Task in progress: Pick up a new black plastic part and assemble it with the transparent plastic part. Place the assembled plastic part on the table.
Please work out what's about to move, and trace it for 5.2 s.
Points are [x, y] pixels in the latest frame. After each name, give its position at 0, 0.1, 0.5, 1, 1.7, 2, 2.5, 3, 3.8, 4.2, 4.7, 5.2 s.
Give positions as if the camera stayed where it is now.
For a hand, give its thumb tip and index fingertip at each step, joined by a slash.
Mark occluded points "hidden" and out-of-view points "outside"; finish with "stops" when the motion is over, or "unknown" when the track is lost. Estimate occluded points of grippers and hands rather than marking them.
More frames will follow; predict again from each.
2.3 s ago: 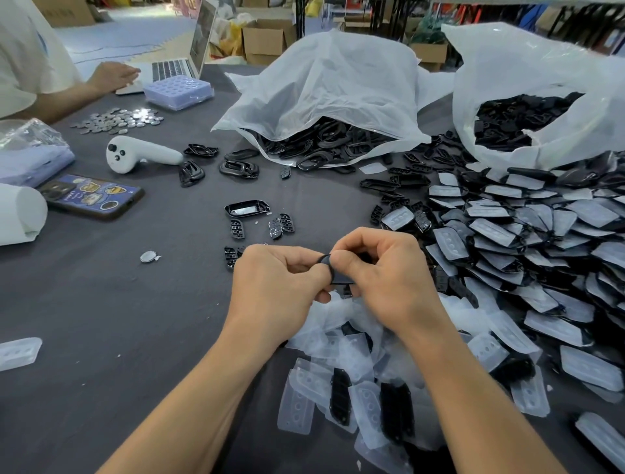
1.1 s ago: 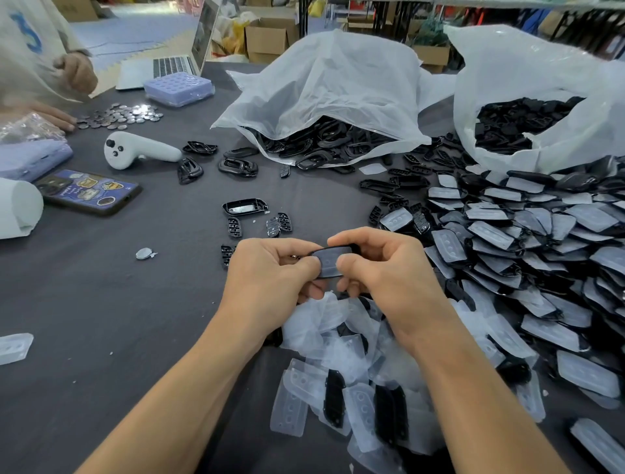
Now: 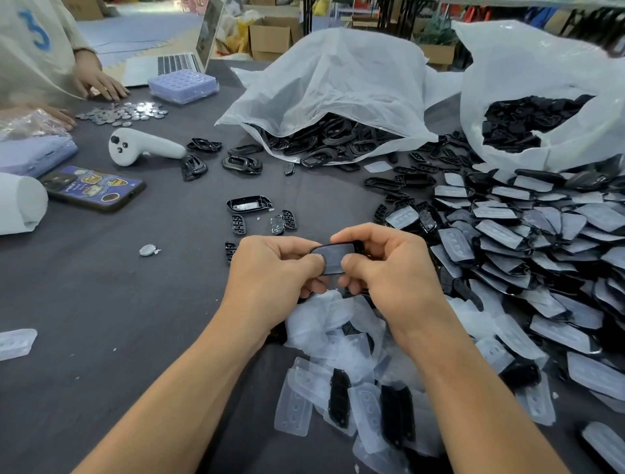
black oval plastic frame: [240, 162] [240, 162] [240, 162] [240, 162] [240, 162] [240, 162] [240, 162] [240, 162] [240, 162] [240, 162] [242, 160] [247, 224]
left hand: [315, 262]/[329, 256] [317, 262]/[330, 257] [304, 262]/[332, 256] [317, 259]/[335, 246] [316, 268]/[337, 260] [324, 266]/[340, 259] [314, 274]/[342, 250] [307, 265]/[325, 257] [237, 203]/[248, 206] [233, 168]/[238, 142] [249, 159]/[243, 147] [225, 199]/[251, 211]
right hand: [344, 263]/[331, 245] [342, 259]/[331, 246] [347, 254]/[331, 246] [347, 255]/[333, 242] [346, 250]/[334, 243] [341, 248]/[335, 243] [344, 249]/[338, 242] [323, 285]/[317, 244] [363, 229]/[342, 202] [317, 209]/[305, 192] [314, 223]/[297, 200] [349, 262]/[326, 254]

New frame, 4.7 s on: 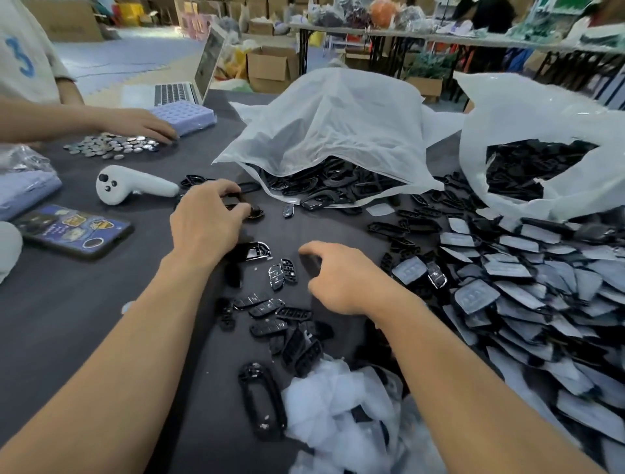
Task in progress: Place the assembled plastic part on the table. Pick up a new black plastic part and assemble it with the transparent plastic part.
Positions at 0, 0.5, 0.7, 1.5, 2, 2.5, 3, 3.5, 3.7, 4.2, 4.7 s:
black oval plastic frame: [240, 207] [246, 296] [234, 298] [306, 331] [317, 339] [315, 337] [317, 343] [304, 337] [309, 343] [312, 338] [291, 331]
black plastic button insert: hidden hidden hidden hidden [339, 302] [346, 299] [337, 306] [305, 326] [307, 329] [312, 325] [290, 317]
left hand: [247, 203]/[242, 191] [222, 259]/[250, 273] [223, 261]/[253, 271] [283, 291]/[311, 282] [289, 304]/[317, 293] [286, 307]/[308, 297] [289, 310]/[301, 301] [278, 302]/[296, 299] [285, 308]/[303, 305] [306, 318]/[321, 316] [284, 307]/[299, 302]
right hand: [317, 278]/[299, 250] [359, 331]/[333, 321] [353, 290]/[340, 279] [347, 292]/[344, 288] [331, 306]/[340, 308] [347, 300]/[357, 289] [333, 310]/[338, 305] [318, 339]/[304, 325] [314, 334]/[303, 334] [316, 334]/[330, 321] [327, 378]/[329, 378]

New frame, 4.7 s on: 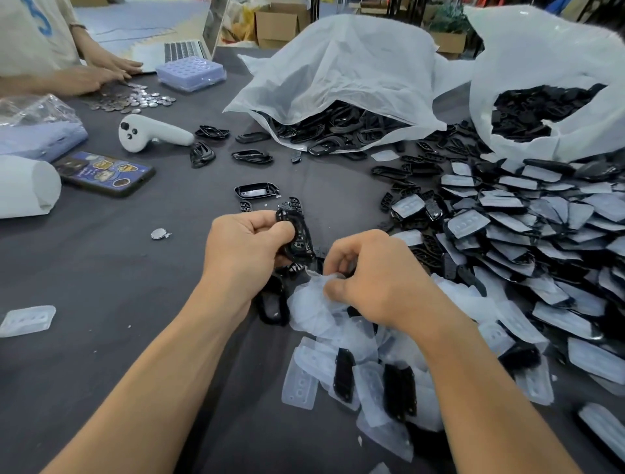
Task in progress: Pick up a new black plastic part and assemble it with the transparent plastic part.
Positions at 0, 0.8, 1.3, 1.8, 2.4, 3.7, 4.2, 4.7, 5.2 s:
black oval plastic frame: [296, 237] [292, 234] [301, 239] [319, 247] [322, 250] [328, 241] [328, 240] [314, 238] [312, 239]
black plastic button insert: [296, 235] [292, 232] [301, 237] [319, 245] [322, 248] hidden hidden [313, 237] [312, 238]
translucent plastic pad: [326, 289] [328, 258] [347, 233] [337, 229] [339, 242] [328, 245] stops
left hand: [291, 228]/[303, 219] [291, 227]/[299, 229] [298, 233]/[306, 237] [315, 240]/[332, 230] [319, 240]/[336, 231] [322, 252]/[340, 240] [321, 245]/[336, 236] [307, 236]/[322, 228] [309, 236]/[318, 227]
right hand: [327, 286]/[329, 283] [316, 266]/[327, 261] [347, 234]/[345, 216] [327, 229]/[328, 235] [332, 242]/[334, 241] [329, 229]/[336, 240] [336, 230]/[341, 242] [334, 237]/[342, 242] [332, 234]/[334, 237]

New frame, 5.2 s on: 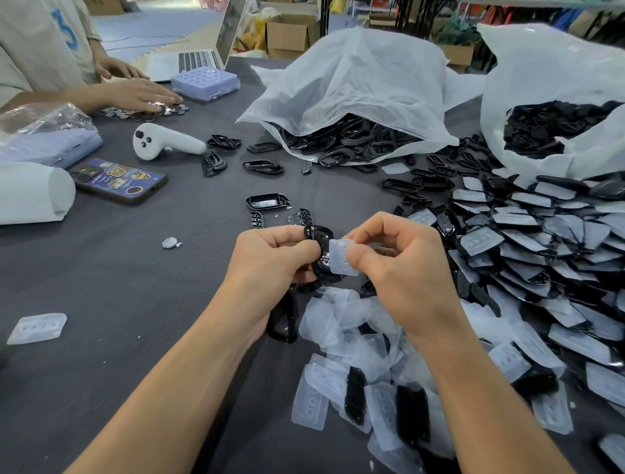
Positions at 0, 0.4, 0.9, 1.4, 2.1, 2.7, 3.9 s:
black oval plastic frame: [323, 253] [334, 258] [337, 260] [333, 260] [331, 250] [330, 259] [334, 251]
translucent plastic pad: [344, 257] [336, 267] [339, 256] [333, 258] [331, 248] [330, 258] [330, 251]
left hand: [320, 250]/[329, 241] [342, 252]/[340, 246] [334, 260]/[346, 248] [322, 248]/[334, 247] [313, 237]/[322, 235] [331, 249]/[342, 242] [328, 265]/[339, 244]
right hand: [344, 250]/[347, 252] [335, 255]/[342, 261] [340, 241]/[351, 255] [333, 249]/[342, 252] [332, 262]/[330, 250] [335, 251]/[332, 253] [339, 264]/[334, 247]

